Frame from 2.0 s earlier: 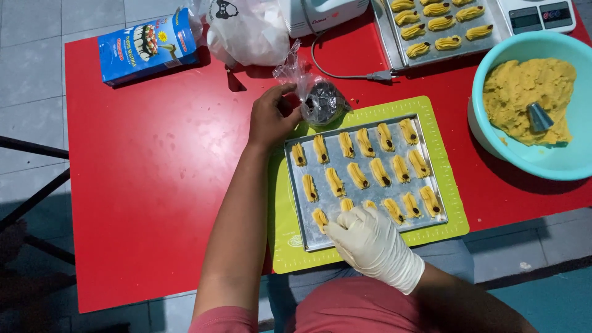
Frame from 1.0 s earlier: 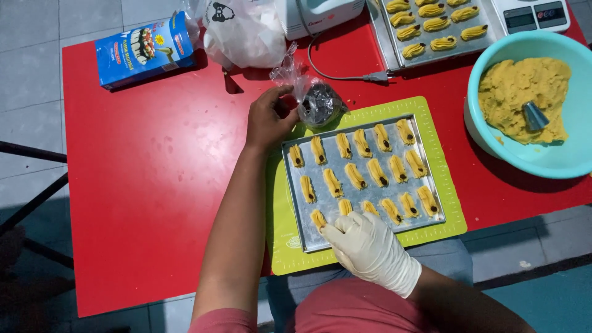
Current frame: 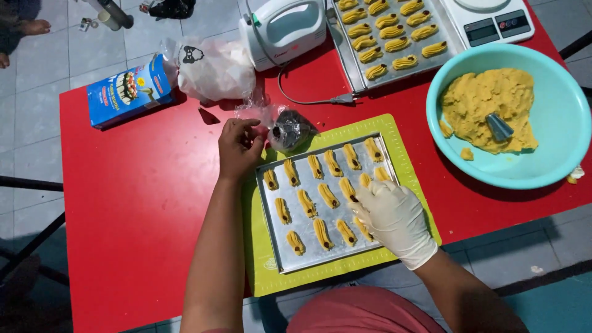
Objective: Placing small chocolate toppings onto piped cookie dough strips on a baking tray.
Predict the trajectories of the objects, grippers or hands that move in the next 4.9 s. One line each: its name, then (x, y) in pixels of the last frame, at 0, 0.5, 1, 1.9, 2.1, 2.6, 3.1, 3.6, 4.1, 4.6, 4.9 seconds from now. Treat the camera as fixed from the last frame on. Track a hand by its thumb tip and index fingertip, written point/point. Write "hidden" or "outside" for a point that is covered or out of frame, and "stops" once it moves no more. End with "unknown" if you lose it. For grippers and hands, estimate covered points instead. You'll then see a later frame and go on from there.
clear plastic bag of chocolate chips: (287, 128) (287, 128) (287, 128) (273, 126) (271, 127) (268, 127) stops
left hand: (260, 136)/(259, 122) (261, 137)/(259, 122) (260, 137)/(258, 123) (259, 131)/(256, 117) (253, 127)/(247, 116) (260, 131)/(249, 114) (260, 129)/(245, 109) stops
right hand: (355, 205)/(365, 205) (357, 204)/(359, 200) (351, 204)/(359, 205) (276, 136)/(276, 132) (285, 129)/(294, 126) (274, 128)/(277, 116) (265, 125)/(264, 118) (262, 124)/(262, 120) (262, 106)/(261, 100) (267, 123)/(270, 123) (261, 121)/(260, 118)

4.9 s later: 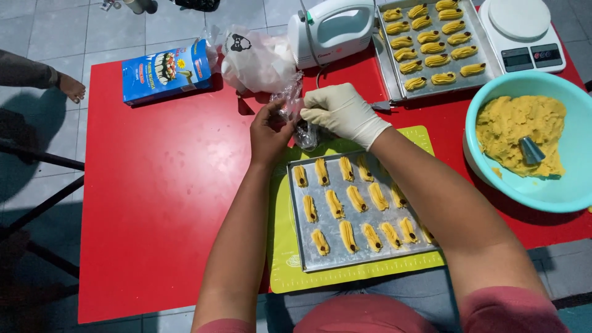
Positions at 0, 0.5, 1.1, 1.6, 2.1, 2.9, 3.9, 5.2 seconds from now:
left hand: (297, 121)/(285, 98) (297, 122)/(285, 100) (296, 122)/(284, 100) (296, 122)/(285, 100) (296, 121)/(285, 98) (295, 122)/(284, 100) (277, 118)/(271, 112) (257, 145)/(246, 137)
right hand: (302, 116)/(301, 113) (404, 148)/(407, 150) (398, 212)/(382, 200) (386, 209)/(385, 198) (392, 215)/(384, 205) (396, 212)/(385, 205) (447, 206)/(447, 201) (401, 188)/(412, 187)

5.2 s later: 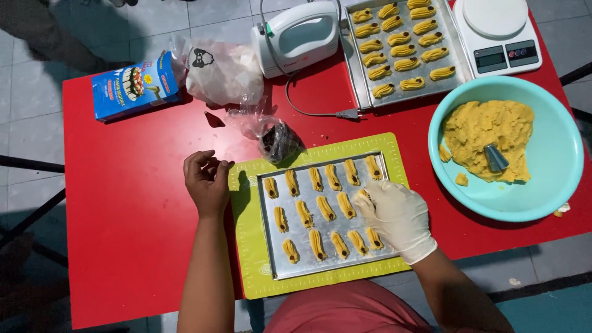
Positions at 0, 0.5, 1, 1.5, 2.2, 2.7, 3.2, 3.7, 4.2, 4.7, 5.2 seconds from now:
right hand: (362, 202)/(373, 200) (337, 205)/(355, 205) (334, 207)/(352, 207) (319, 219)/(339, 219) (293, 212)/(306, 208) (268, 219)/(284, 213) (278, 261)/(303, 252) (316, 256)/(340, 253) (310, 256)/(334, 256) (323, 242)/(346, 244) (356, 231)/(363, 231)

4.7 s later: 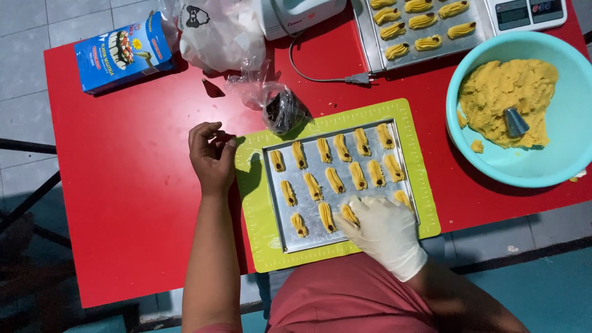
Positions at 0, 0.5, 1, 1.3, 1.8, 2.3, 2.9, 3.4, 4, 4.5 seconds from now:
right hand: (337, 214)/(360, 216) (373, 201)/(379, 202) (372, 209)/(380, 208) (389, 202)/(396, 203) (390, 210)/(405, 207) (397, 202)/(416, 206) (420, 208)/(426, 221) (426, 219)/(428, 230) (401, 229)/(393, 228) (371, 237)/(368, 234)

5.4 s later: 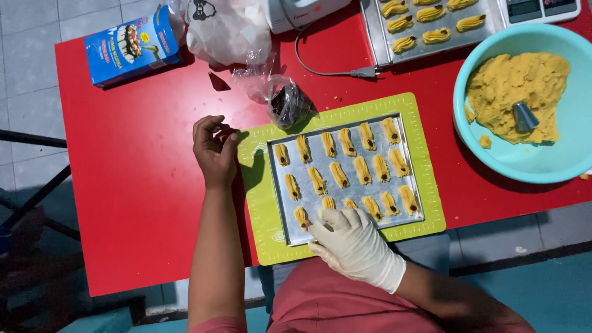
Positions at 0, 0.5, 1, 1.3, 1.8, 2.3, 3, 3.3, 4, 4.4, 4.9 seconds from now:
metal baking tray of piped cookie dough strips: (345, 179) (345, 179) (351, 184) (376, 149) outside outside stops
left hand: (233, 134)/(223, 120) (252, 144)/(244, 140) (282, 181)/(274, 194) (288, 149)/(275, 169) outside outside outside/(366, 6) outside/(366, 9) (298, 177)/(286, 166) (318, 205)/(287, 168) (323, 209)/(290, 166)
right hand: (312, 244)/(319, 231) (412, 179)/(418, 177) (417, 176)/(417, 181) (471, 141)/(469, 157) outside outside outside outside (372, 186)/(377, 149) (355, 188)/(375, 145) (361, 187)/(374, 144)

